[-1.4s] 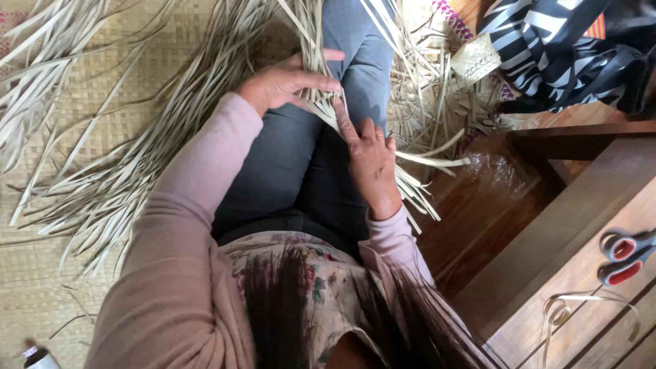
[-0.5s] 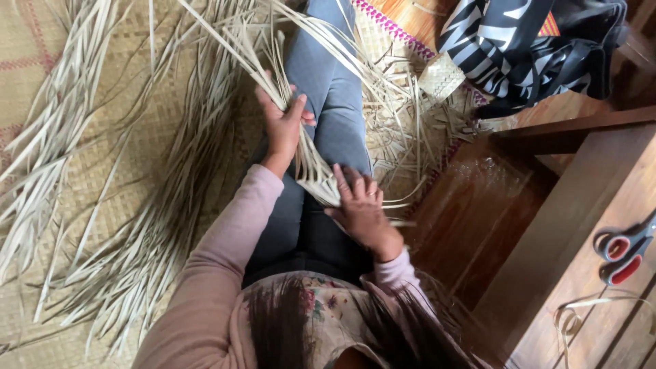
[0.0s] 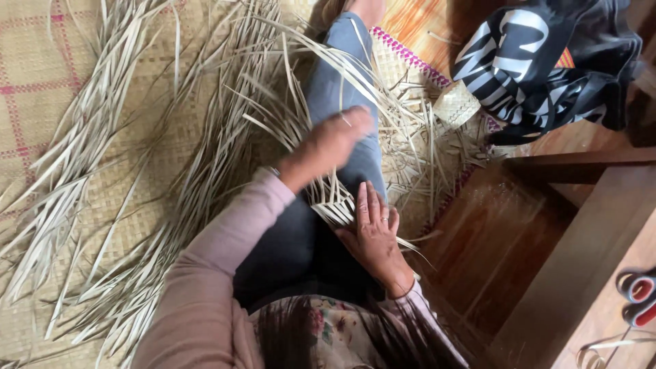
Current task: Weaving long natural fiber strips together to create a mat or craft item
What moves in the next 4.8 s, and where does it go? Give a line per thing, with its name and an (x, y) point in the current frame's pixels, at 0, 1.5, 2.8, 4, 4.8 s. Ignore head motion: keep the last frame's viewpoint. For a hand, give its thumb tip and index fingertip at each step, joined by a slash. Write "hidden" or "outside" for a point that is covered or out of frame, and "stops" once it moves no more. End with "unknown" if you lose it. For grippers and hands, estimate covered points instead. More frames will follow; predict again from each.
partly woven fiber piece: (336, 210) (334, 205) (335, 181) stops
single long fiber strip: hidden (357, 74) (389, 114) (401, 157) (378, 143)
left hand: (364, 130)/(376, 124) (348, 157)/(358, 142) (370, 149)/(372, 158) (330, 185)/(331, 192) (295, 156)/(298, 165)
right hand: (335, 234)/(364, 184) (388, 100)/(386, 90) (388, 112)/(386, 110) (458, 133)/(465, 117) (462, 128)/(466, 115)

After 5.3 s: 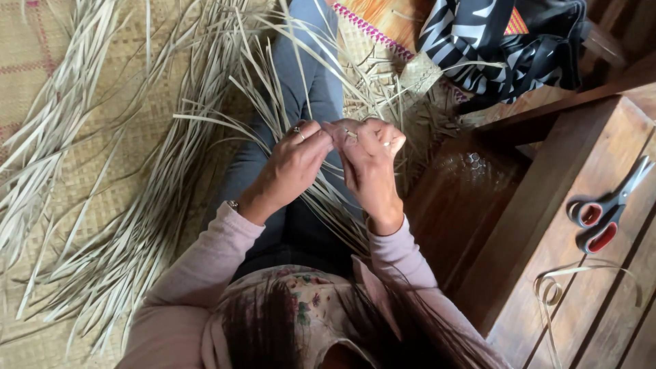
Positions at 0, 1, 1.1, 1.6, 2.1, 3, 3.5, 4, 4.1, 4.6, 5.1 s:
single long fiber strip: (348, 133) (348, 140) (349, 153) (365, 90) (389, 108) (310, 74) (384, 108) (395, 125) (398, 147) hidden hidden
left hand: (333, 144)/(337, 144) (327, 177)/(325, 186) (323, 184)/(317, 193) (248, 137)/(255, 144) (309, 143)/(319, 141) (313, 117)/(319, 107) (305, 180)/(308, 182) (304, 158)/(308, 172) (312, 159)/(313, 172) (188, 126)/(193, 117) (305, 165)/(308, 163)
right hand: (327, 141)/(321, 133) (352, 134)/(344, 138) (368, 127)/(363, 132) (472, 138)/(468, 133) (332, 132)/(320, 128) (308, 128)/(305, 124) (382, 114)/(381, 107) (343, 139)/(334, 117) (327, 152)/(312, 135) (412, 121)/(429, 104) (309, 166)/(305, 160)

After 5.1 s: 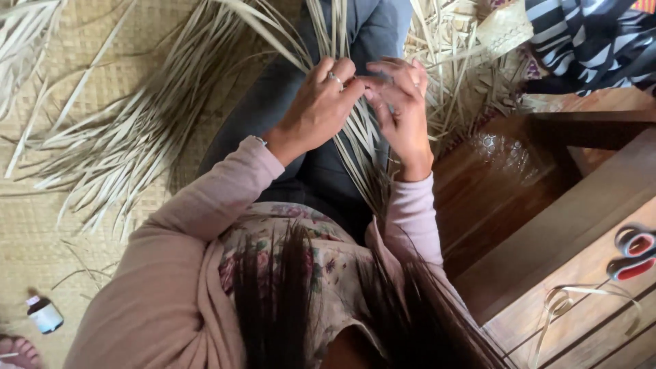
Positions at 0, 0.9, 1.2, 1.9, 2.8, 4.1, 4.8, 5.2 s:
partly woven fiber piece: (348, 97) (344, 92) (344, 92) (359, 82) stops
single long fiber strip: hidden (332, 83) (342, 86) (354, 80) (347, 77) (341, 78) (345, 78) (347, 78)
left hand: (352, 90)/(358, 89) (339, 91)/(331, 87) (339, 93)/(331, 94) (355, 84)/(344, 82) (364, 79)/(351, 84) (366, 88)/(360, 89) (362, 79)/(356, 82) (364, 79)/(355, 84)
right hand: (360, 93)/(356, 83) (357, 90)/(356, 86) (357, 88)/(357, 83) (371, 94)/(376, 90) (363, 76)/(363, 66) (369, 65)/(371, 70) (364, 112)/(361, 107) (405, 90)/(409, 66)

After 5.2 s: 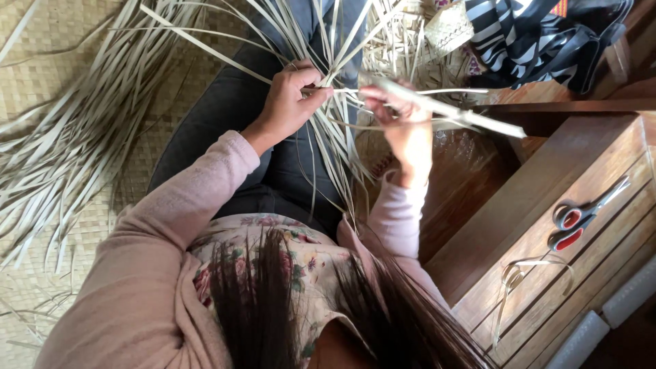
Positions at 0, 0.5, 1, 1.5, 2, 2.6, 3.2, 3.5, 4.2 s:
left hand: (329, 92)/(321, 96) (329, 95)/(325, 89) (339, 99)/(330, 103) (331, 92)/(330, 92) (336, 91)/(331, 89) (344, 99)/(333, 101) (341, 97)/(335, 91) (336, 96)/(337, 90) (341, 84)/(332, 87)
right hand: (369, 102)/(372, 81) (342, 88)/(339, 85) (345, 86)/(343, 92) (345, 101)/(343, 83) (344, 111)/(344, 121) (356, 84)/(353, 77) (354, 76)/(348, 81) (351, 80)/(348, 67) (336, 116)/(334, 116)

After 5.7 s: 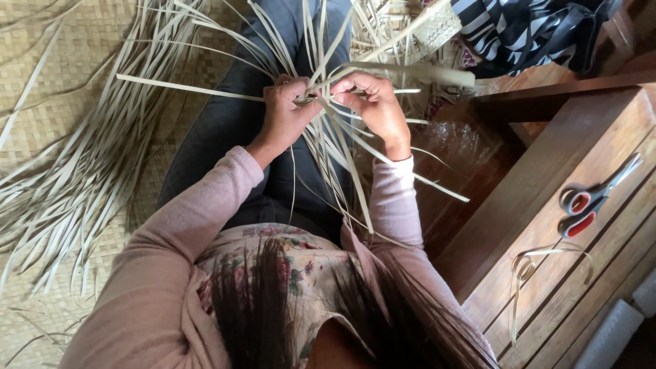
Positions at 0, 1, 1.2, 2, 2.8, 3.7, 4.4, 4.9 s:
partly woven fiber piece: (318, 100) (315, 100) (317, 99) (312, 99) (307, 93) (312, 100) (304, 107) (285, 104)
single long fiber strip: (305, 100) (302, 100) (302, 101) (300, 101) (296, 101) (298, 105) (289, 105) (267, 101)
left hand: (319, 102)/(316, 100) (322, 108)/(323, 93) (323, 103)/(323, 98) (327, 96)/(310, 102) (325, 91)/(311, 96) (322, 100)/(315, 97) (310, 110)/(301, 92) (280, 102)/(276, 102)
right hand: (331, 99)/(331, 95) (333, 104)/(329, 97) (328, 103)/(329, 101) (313, 115)/(319, 117) (346, 167)/(343, 169) (332, 120)/(331, 121) (328, 125)/(325, 117) (291, 103)/(282, 93)

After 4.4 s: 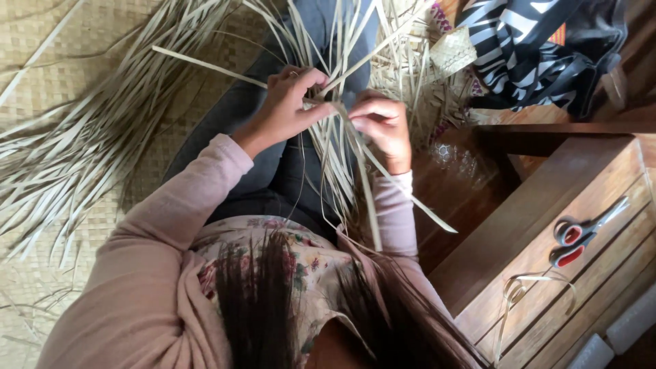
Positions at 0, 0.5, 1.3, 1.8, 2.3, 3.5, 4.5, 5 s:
partly woven fiber piece: (328, 105) (310, 99) (309, 100) (310, 98) (312, 99) (317, 102) (318, 101) (321, 98)
single long fiber strip: (313, 100) (292, 93) (288, 94) (293, 90) (301, 95) (306, 105) (305, 111) (308, 101)
left hand: (332, 109)/(327, 90) (305, 96)/(301, 96) (298, 88)/(301, 90) (297, 89)/(302, 87) (293, 99)/(304, 93) (308, 101)/(311, 95) (313, 96)/(309, 95) (316, 97)/(312, 95)
right hand: (349, 125)/(348, 117) (318, 99)/(311, 88) (307, 101)/(307, 91) (315, 96)/(317, 90) (310, 105)/(330, 94) (319, 93)/(322, 86) (315, 112)/(311, 105) (320, 82)/(319, 72)

